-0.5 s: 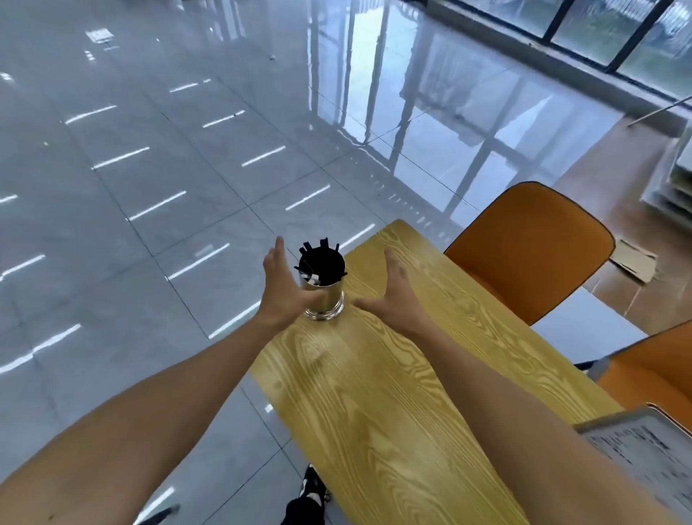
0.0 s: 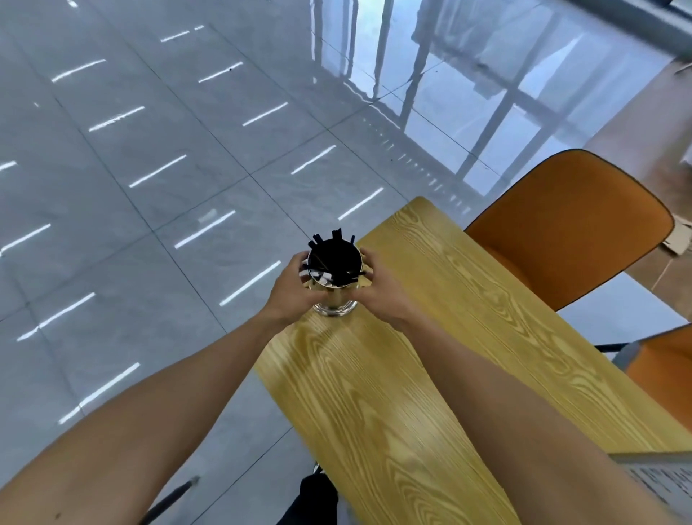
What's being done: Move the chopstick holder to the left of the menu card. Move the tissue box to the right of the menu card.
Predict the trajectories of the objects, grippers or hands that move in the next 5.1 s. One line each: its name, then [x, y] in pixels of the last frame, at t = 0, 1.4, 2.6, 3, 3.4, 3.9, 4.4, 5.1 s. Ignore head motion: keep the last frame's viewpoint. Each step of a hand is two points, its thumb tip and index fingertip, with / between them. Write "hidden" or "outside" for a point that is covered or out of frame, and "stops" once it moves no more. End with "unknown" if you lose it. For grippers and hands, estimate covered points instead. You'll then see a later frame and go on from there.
metal holder with black chopsticks: [335, 277] [552, 414] [557, 433] [549, 426] stops
left hand: [340, 298]/[318, 256] [549, 437]/[543, 379] [555, 463]/[558, 398] [543, 465]/[513, 396] [545, 504]/[522, 469] outside outside outside
right hand: [334, 296]/[358, 251] [546, 429]/[586, 410] [556, 457]/[597, 447] [565, 466]/[601, 459] [599, 509]/[631, 502] outside outside outside

